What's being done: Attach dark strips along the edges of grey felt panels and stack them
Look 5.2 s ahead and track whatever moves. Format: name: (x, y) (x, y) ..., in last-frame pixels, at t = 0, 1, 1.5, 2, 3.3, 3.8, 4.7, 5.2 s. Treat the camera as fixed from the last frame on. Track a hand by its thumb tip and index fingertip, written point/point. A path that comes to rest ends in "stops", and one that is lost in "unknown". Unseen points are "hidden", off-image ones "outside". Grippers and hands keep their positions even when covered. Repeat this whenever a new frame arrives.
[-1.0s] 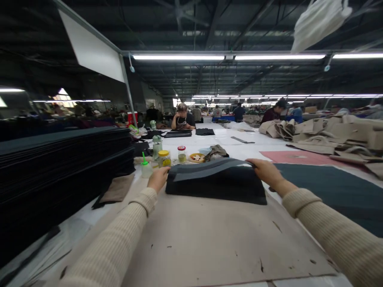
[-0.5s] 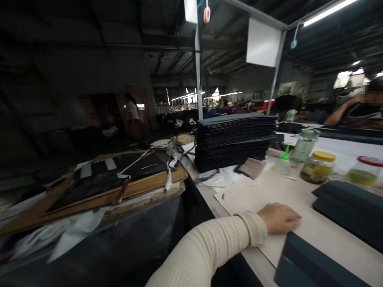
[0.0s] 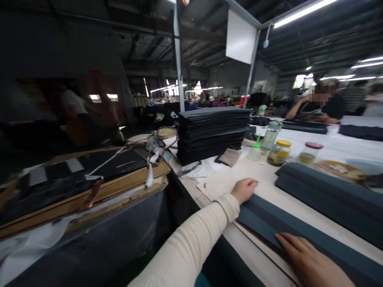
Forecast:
grey felt panel: (299, 242) hidden hidden (308, 242) stops
long dark fabric strip: (299, 239) hidden hidden hidden (333, 262) (339, 266) (323, 245) hidden

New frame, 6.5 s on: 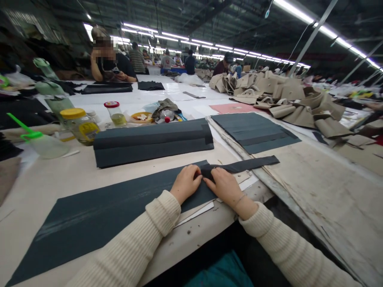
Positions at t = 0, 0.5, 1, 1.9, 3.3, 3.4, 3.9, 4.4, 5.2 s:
long dark fabric strip: (241, 167) (241, 166) (243, 165) (242, 166) (239, 157) (239, 157) (242, 154) stops
left hand: (201, 177)/(201, 176) (205, 181)/(207, 179) (205, 180)/(206, 178) (212, 190)/(215, 188) (211, 190)/(215, 183) (211, 190)/(215, 182) (212, 190)/(215, 183) (200, 171)/(204, 170) (203, 174)/(204, 162)
right hand: (206, 178)/(212, 179) (215, 171)/(220, 180) (220, 169)/(221, 181) (222, 176)/(222, 181) (214, 161)/(214, 163) (214, 160)/(213, 162) (212, 157)/(212, 159) (225, 175)/(217, 173) (224, 185)/(217, 185)

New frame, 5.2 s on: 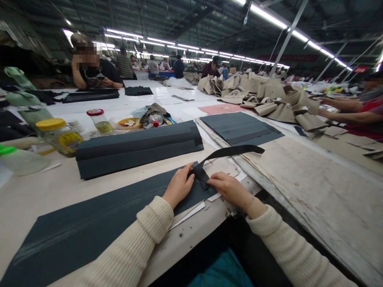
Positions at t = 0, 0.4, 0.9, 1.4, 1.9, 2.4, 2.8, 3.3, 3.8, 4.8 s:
long dark fabric strip: (227, 151) (229, 151) (170, 187) (135, 206) (135, 207) (121, 189) stops
left hand: (193, 175)/(194, 164) (196, 170)/(197, 161) (157, 161)/(170, 168) (37, 219)/(55, 207) (18, 252)/(26, 223) (178, 201)/(179, 181) (113, 230)/(114, 205) (57, 263)/(63, 230) (76, 244)/(82, 214) (78, 170)/(80, 163)
right hand: (214, 184)/(207, 185) (207, 190)/(201, 183) (207, 193)/(202, 184) (206, 193)/(200, 184) (207, 194)/(201, 184) (195, 189)/(189, 171) (192, 195)/(188, 178) (191, 205)/(182, 183) (185, 197)/(175, 182) (133, 162)/(121, 152)

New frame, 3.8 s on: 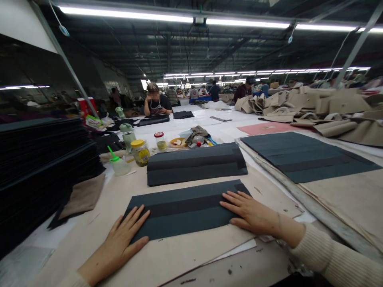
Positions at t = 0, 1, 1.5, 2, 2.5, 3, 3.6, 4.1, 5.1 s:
grey felt panel: (196, 163) (196, 163) (196, 163) (196, 163) (197, 163) (196, 164) (197, 163) (205, 161) (198, 173)
long dark fabric strip: (196, 161) (196, 161) (196, 161) (196, 161) (197, 161) (196, 161) (197, 162) (207, 160) (201, 172)
left hand: (144, 238)/(148, 213) (148, 177)/(149, 172) (151, 175)/(148, 176) (151, 176)/(148, 177) (153, 176)/(148, 179) (154, 171)/(150, 173) (175, 171)/(172, 173) (183, 137)/(181, 140) (99, 152)/(108, 149)
right hand: (233, 224)/(221, 204) (184, 177)/(176, 167) unknown

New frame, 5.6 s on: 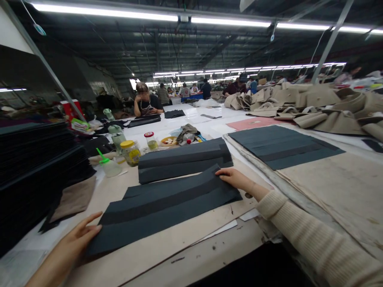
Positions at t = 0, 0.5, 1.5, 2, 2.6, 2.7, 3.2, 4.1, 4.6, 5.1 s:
grey felt panel: (171, 205) (177, 200) (182, 205) (179, 207) (175, 207) stops
long dark fabric strip: (169, 202) (177, 197) (182, 201) (179, 202) (179, 199) (179, 199) (182, 198) (173, 202) (184, 204) (232, 185)
right hand: (222, 176)/(216, 172) (231, 183)/(227, 181) (230, 183)/(228, 180) (231, 184)/(230, 179) (129, 212)/(130, 209) (122, 215)/(123, 211) (116, 217)/(120, 215) (124, 231)/(122, 232) (187, 211)/(192, 214) (246, 169)/(251, 176)

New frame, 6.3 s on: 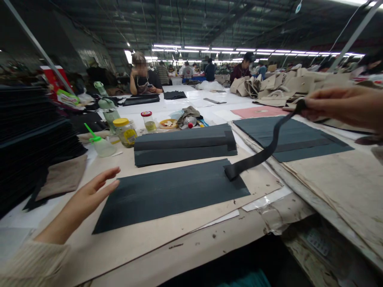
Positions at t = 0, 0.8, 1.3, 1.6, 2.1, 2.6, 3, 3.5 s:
left hand: (121, 180)/(122, 170) (118, 172)/(119, 168) (114, 189)/(112, 183) (111, 189)/(113, 179) (195, 192)/(194, 177) (212, 184)/(215, 180) (231, 184)/(230, 183) (234, 190)/(232, 186)

